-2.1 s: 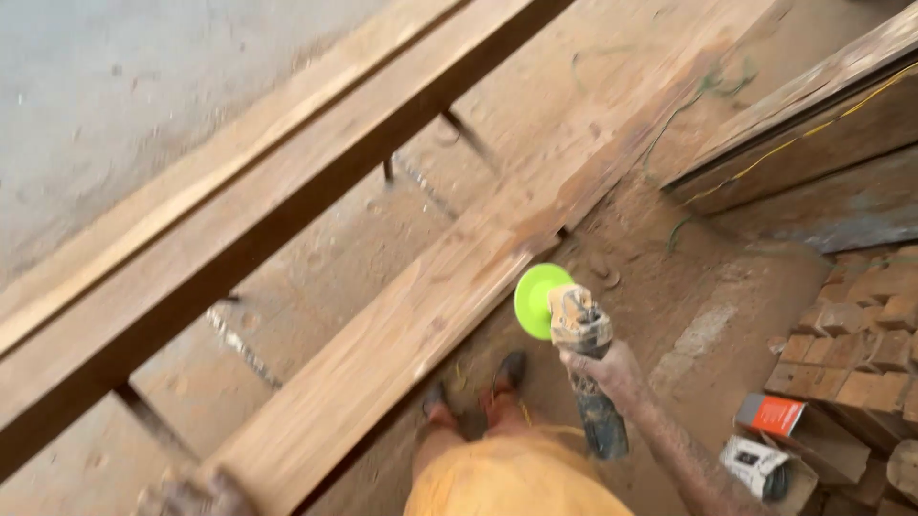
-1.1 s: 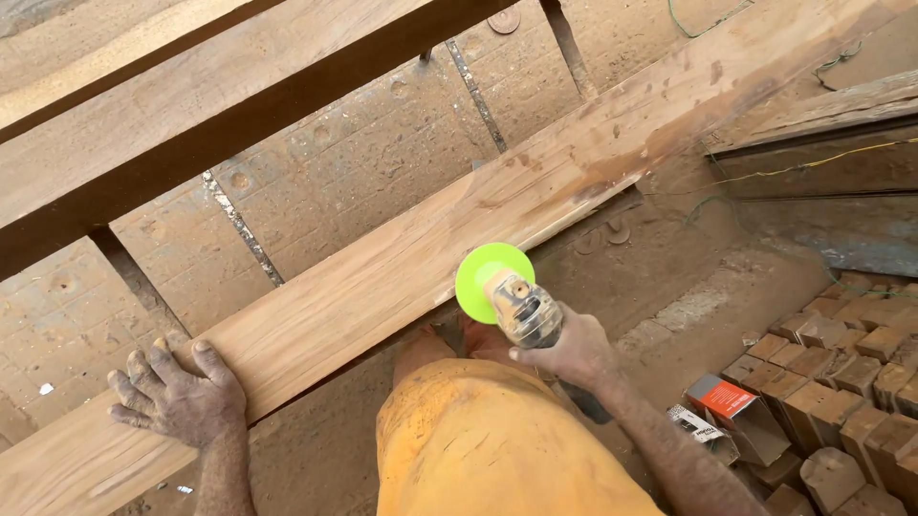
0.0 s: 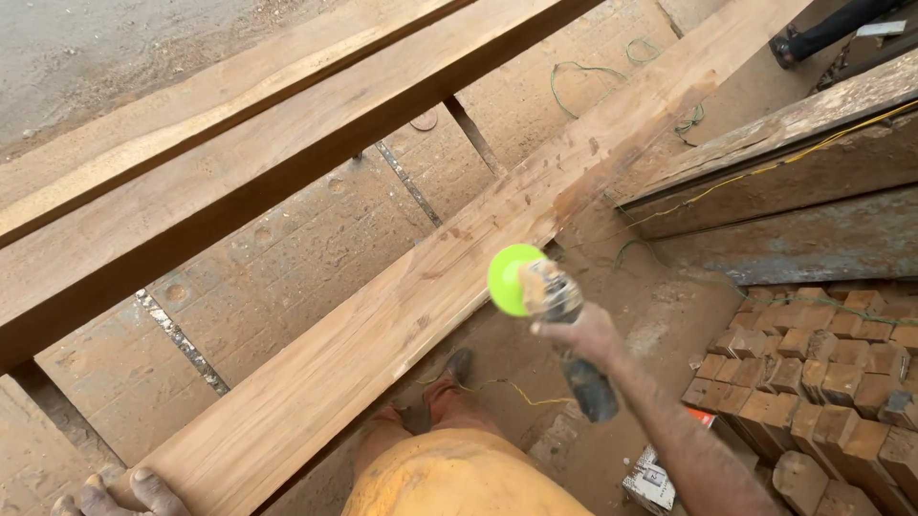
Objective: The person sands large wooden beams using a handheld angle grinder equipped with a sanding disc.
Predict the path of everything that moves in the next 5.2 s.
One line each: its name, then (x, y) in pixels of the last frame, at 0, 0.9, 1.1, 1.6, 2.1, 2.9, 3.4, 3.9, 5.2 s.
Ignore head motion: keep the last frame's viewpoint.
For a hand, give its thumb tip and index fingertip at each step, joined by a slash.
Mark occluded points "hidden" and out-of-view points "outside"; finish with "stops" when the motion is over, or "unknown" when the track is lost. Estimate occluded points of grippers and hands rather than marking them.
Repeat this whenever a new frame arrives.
angle grinder with green sanding disc: (556, 312) (623, 249) (617, 233) (529, 325) (548, 302) (590, 255) (465, 292) (452, 323) (439, 360)
left hand: (129, 470)/(112, 460) (167, 437)/(129, 448) (172, 434)/(137, 446) (168, 436)/(134, 445) (168, 429)/(132, 440) (169, 433)/(131, 446) (161, 442)/(129, 450) (164, 438)/(132, 447) (161, 429)/(131, 435)
right hand: (536, 332)/(546, 319) (603, 258)/(615, 258) (598, 241)/(612, 240) (516, 363)/(533, 326) (534, 335)/(553, 316) (570, 276)/(590, 266) (457, 330)/(475, 296) (444, 367)/(461, 324) (443, 390)/(464, 341)

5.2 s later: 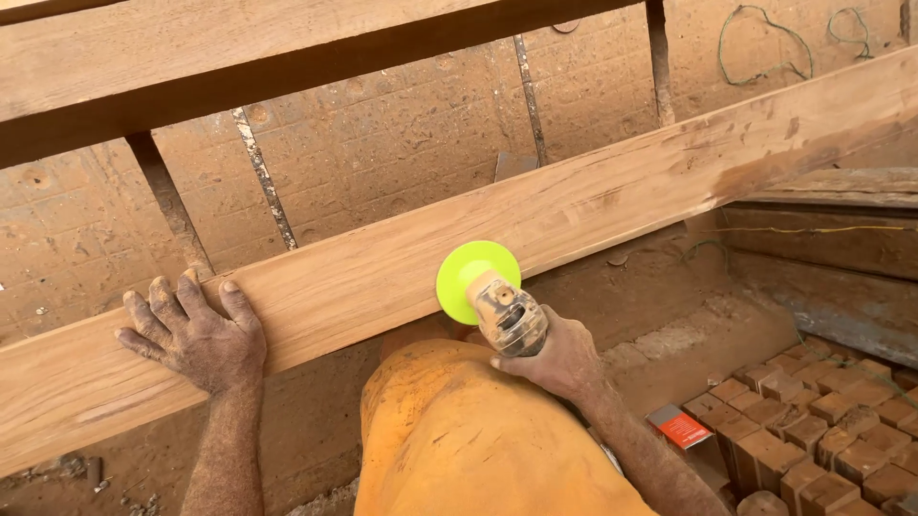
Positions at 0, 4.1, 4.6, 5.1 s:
angle grinder with green sanding disc: (514, 321) (756, 214) (740, 205) (717, 194)
right hand: (514, 351)/(541, 312) (777, 216)/(733, 212) (755, 218)/(719, 207) (738, 202)/(678, 198)

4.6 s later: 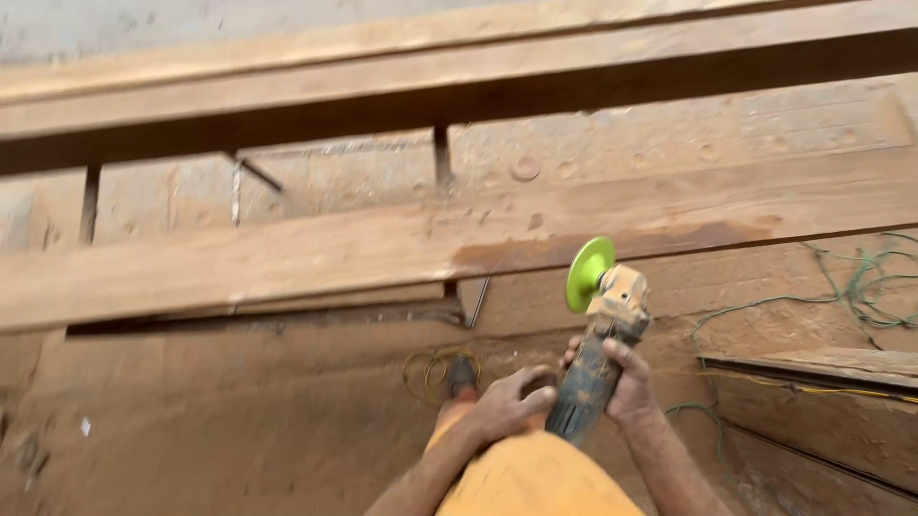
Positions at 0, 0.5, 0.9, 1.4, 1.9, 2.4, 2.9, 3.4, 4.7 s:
angle grinder with green sanding disc: (604, 330) (538, 305) (437, 333) (607, 302) (374, 370) (623, 308) (440, 349) (548, 330) (630, 325)
left hand: (547, 393)/(539, 368) (565, 389)/(558, 347) (459, 362)/(475, 353) (619, 343)/(620, 347) (404, 395)/(431, 387) (651, 360)/(655, 361) (468, 384)/(480, 372) (578, 376)/(586, 373) (659, 379)/(662, 381)
right hand: (609, 344)/(591, 330) (546, 314)/(521, 307) (429, 348)/(431, 330) (590, 313)/(581, 306) (371, 393)/(383, 368) (617, 329)/(606, 314) (433, 374)/(439, 357) (538, 359)/(530, 343) (620, 349)/(608, 336)

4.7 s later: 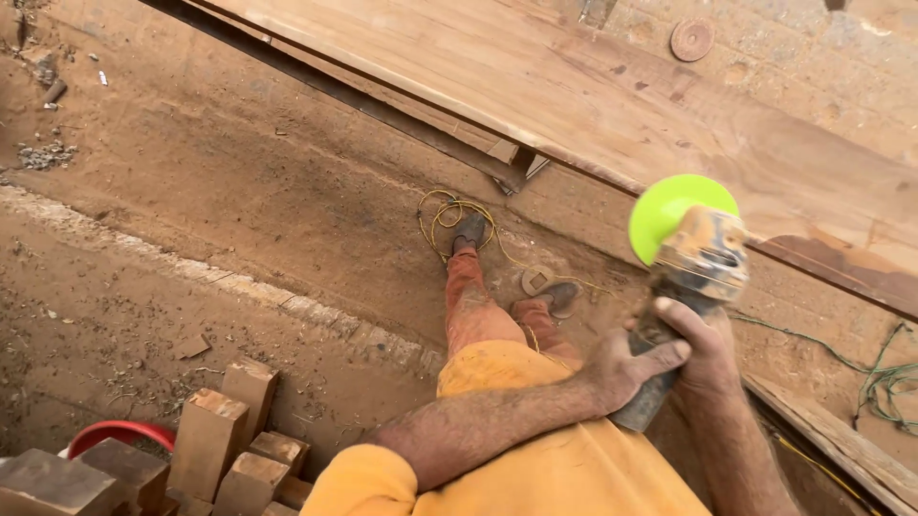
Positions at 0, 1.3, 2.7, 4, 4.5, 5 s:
angle grinder with green sanding disc: (687, 287) (752, 323) (797, 357) (747, 223) (622, 175) (516, 145)
left hand: (680, 350)/(672, 352) (735, 381)/(716, 373) (787, 407)/(748, 402) (740, 279)/(714, 285) (619, 229)/(613, 243) (529, 199)/(541, 213)
right hand: (665, 302)/(655, 284) (726, 329)/(712, 312) (792, 367)/(760, 343) (739, 242)/(711, 230) (606, 193)/(592, 187) (501, 164)/(494, 157)

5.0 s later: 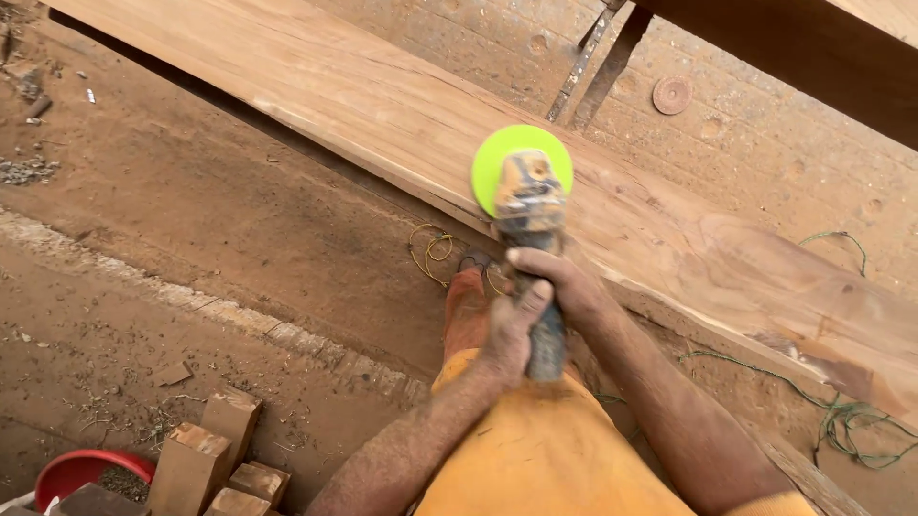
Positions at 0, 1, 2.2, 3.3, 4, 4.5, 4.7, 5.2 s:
angle grinder with green sanding disc: (532, 232) (510, 251) (410, 254) (706, 400) (486, 186) (705, 361) (737, 424) (793, 475)
left hand: (542, 286)/(553, 291) (530, 296)/(542, 291) (430, 303)/(465, 306) (670, 427)/(648, 435) (541, 284)/(553, 290) (659, 390)/(642, 400) (692, 454)/(665, 436) (675, 321)/(688, 267)
right hand: (517, 256)/(510, 240) (509, 276)/(508, 252) (398, 283)/(414, 247) (714, 412)/(691, 392) (481, 210)/(489, 195) (710, 377)/(688, 354) (754, 442)/(727, 411) (780, 478)/(759, 450)

